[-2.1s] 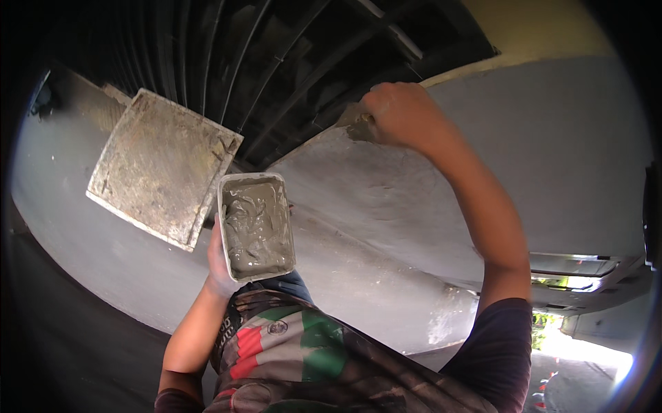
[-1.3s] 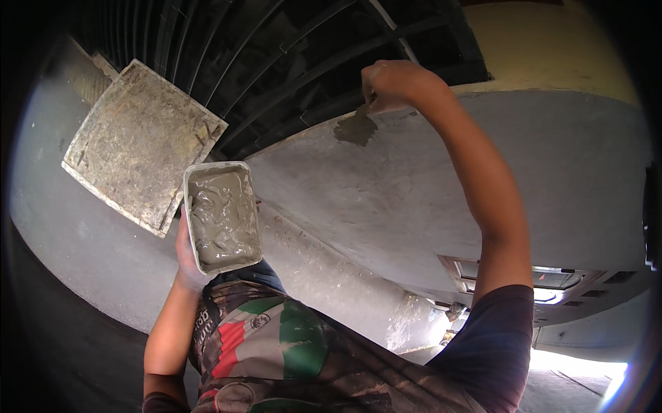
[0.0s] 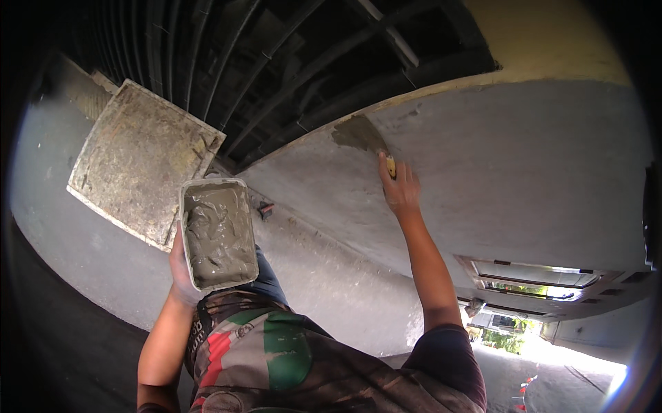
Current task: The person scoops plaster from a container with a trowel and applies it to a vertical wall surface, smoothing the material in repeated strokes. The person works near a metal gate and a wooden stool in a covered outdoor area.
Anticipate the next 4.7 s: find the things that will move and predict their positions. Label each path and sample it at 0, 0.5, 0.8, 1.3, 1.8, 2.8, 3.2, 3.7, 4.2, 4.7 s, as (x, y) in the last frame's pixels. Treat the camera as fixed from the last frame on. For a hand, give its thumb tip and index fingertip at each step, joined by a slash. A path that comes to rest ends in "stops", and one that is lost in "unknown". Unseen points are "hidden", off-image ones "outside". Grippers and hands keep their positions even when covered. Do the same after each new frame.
white rectangular plaster container: (218, 234) (216, 231) (213, 229) (217, 232) (214, 234) (194, 237) (193, 235) (193, 233) (193, 236) (186, 237)
yellow-handled trowel: (381, 151) (380, 153) (378, 170) (375, 175) (375, 184) (306, 159) (328, 169) (303, 165) (321, 145) (291, 175)
left hand: (184, 221)/(214, 207) (179, 220)/(207, 203) (175, 219)/(207, 204) (176, 218)/(212, 204) (172, 223)/(209, 206) (153, 221)/(206, 206) (152, 218)/(206, 208) (161, 214)/(206, 202) (161, 217)/(206, 207) (147, 222)/(196, 208)
right hand: (391, 174)/(381, 154) (385, 180)/(377, 156) (382, 194)/(377, 168) (377, 201)/(375, 169) (374, 208)/(377, 184) (293, 166)/(311, 152) (309, 178)/(330, 165) (287, 173)/(309, 158) (304, 151)/(328, 139) (277, 182)/(295, 168)

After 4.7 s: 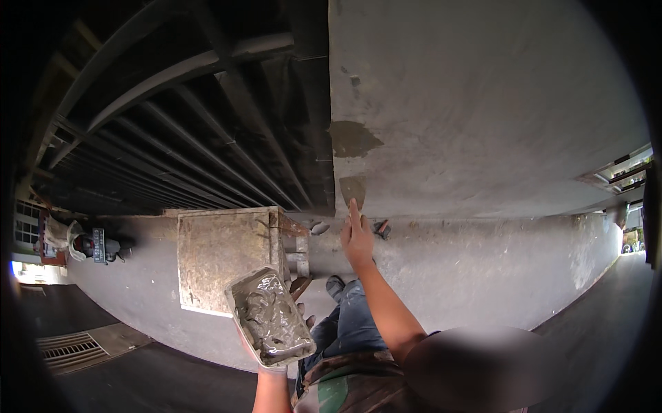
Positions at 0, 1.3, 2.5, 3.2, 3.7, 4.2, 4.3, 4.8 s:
white rectangular plaster container: (270, 317) (274, 321) (302, 322) (324, 283) (326, 277) stops
yellow-handled trowel: (355, 205) (344, 173) (355, 166) (348, 209) (341, 150) (334, 135) (337, 142) (345, 132)
left hand: (231, 320)/(269, 290) (237, 321)/(275, 294) (271, 315)/(307, 302) (308, 284)/(319, 270) (321, 267)/(332, 256) (319, 265)/(331, 257) (318, 266)/(331, 258) (315, 270)/(328, 263)
right hand: (347, 219)/(352, 198) (338, 184)/(342, 165) (349, 184)/(353, 164) (346, 221)/(351, 204) (345, 166)/(350, 146) (332, 154)/(336, 132) (334, 162)/(337, 141) (342, 150)/(346, 126)

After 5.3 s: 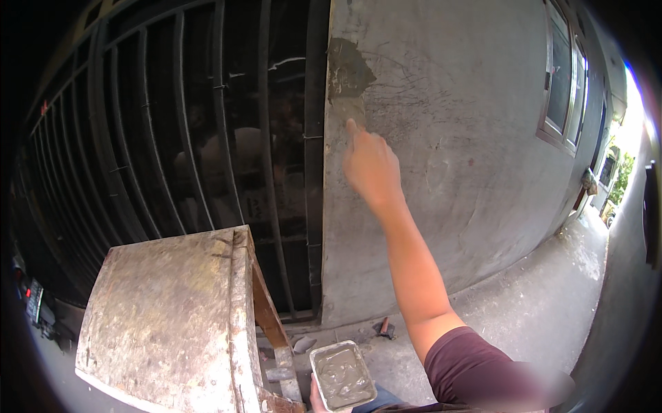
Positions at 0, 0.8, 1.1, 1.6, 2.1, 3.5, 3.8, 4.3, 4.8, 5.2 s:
yellow-handled trowel: (354, 125) (346, 131) (361, 98) (345, 135) (355, 88) (341, 89) (343, 139) (349, 63) (347, 109) (363, 80)
right hand: (356, 150)/(353, 125) (342, 153)/(345, 127) (362, 116)/(360, 92) (340, 161)/(344, 133) (355, 103)/(354, 98) (334, 122)/(343, 85) (342, 171)/(344, 133) (337, 93)/(347, 60) (336, 139)/(344, 104) (354, 111)/(362, 76)

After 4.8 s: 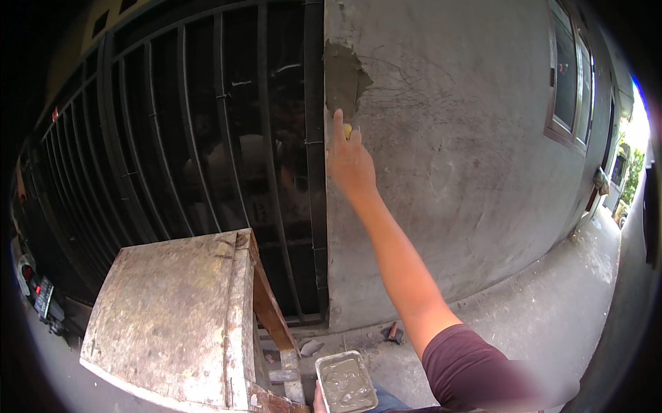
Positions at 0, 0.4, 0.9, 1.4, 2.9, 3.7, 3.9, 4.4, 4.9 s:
white rectangular plaster container: (345, 383) (341, 382) (344, 383) (341, 383) (339, 387) (347, 381) (346, 379) (359, 381) (364, 385)
yellow-handled trowel: (343, 118) (355, 88) (345, 136) (338, 157) (343, 184) (366, 94) (370, 133) (310, 46) (327, 51)
left hand: (321, 381)/(342, 371) (320, 382)/(340, 372) (320, 380)/(341, 370) (320, 382)/(342, 373) (311, 386)/(342, 371) (323, 380)/(343, 370) (325, 383)/(343, 370) (333, 376)/(358, 369) (336, 379)/(362, 372)
right hand: (334, 148)/(341, 113) (348, 119)/(354, 84) (342, 160)/(347, 128) (332, 184)/(336, 153) (339, 211)/(341, 181) (366, 120)/(366, 95) (377, 136)/(370, 115) (316, 34)/(320, 32) (325, 52)/(321, 45)

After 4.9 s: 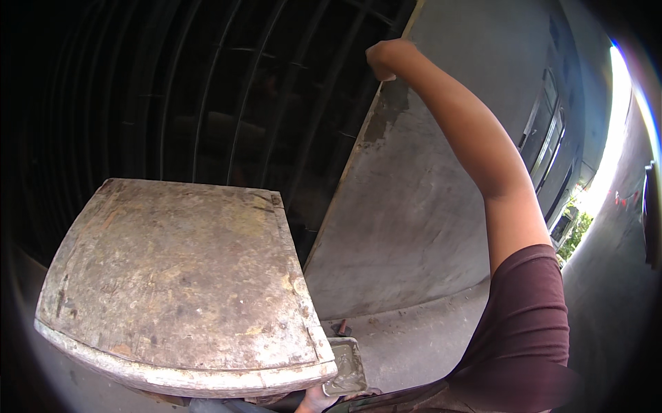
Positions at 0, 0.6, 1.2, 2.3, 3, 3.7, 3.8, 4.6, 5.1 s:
white rectangular plaster container: (343, 367) (334, 367) (328, 363) (323, 368) (317, 370) (317, 370) (317, 370) (313, 368) (319, 357)
yellow-handled trowel: (396, 74) (409, 86) (399, 95) (397, 106) (375, 146) (388, 141) (380, 146) (377, 164) (355, 185)
left hand: (316, 361)/(340, 355) (307, 365)/(330, 356) (308, 362)/(324, 351) (297, 365)/(317, 357) (302, 376)/(313, 364) (295, 364)/(318, 357) stops
right hand: (395, 74)/(388, 66) (415, 95)/(412, 84) (393, 106)/(396, 92) (396, 115)/(396, 103) (372, 159)/(378, 143) (386, 152)/(389, 138) (376, 155)/(379, 142) (373, 176)/(379, 157) (348, 199)/(354, 180)

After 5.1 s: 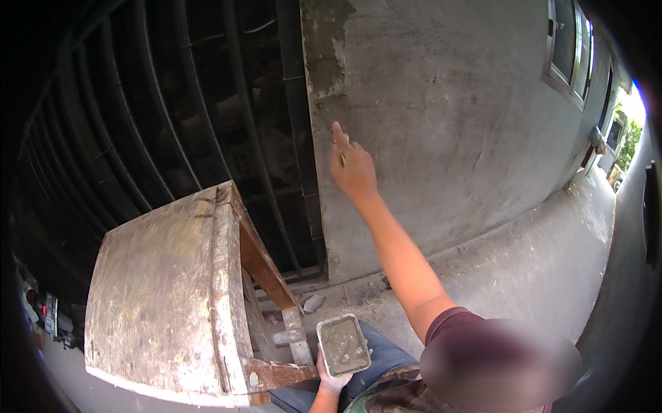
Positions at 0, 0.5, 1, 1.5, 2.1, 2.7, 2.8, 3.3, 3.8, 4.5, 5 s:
white rectangular plaster container: (341, 335) (338, 325) (333, 297) (334, 294) (321, 291) (325, 307) (330, 312) (344, 316) (341, 312) (329, 295) (335, 284)
yellow-handled trowel: (338, 129) (379, 243) (373, 288) (399, 292) (422, 259) (396, 243) (382, 261) (346, 272) (343, 271) (362, 256) (378, 208)
right hand: (335, 150)/(334, 125) (388, 253)/(377, 238) (381, 298)/(366, 281) (409, 299)/(393, 286) (430, 266)/(416, 256) (402, 257)/(391, 234) (395, 266)/(382, 246) (350, 263)/(357, 255) (347, 267)/(345, 264) (374, 255)/(363, 249) (384, 218)/(380, 202)

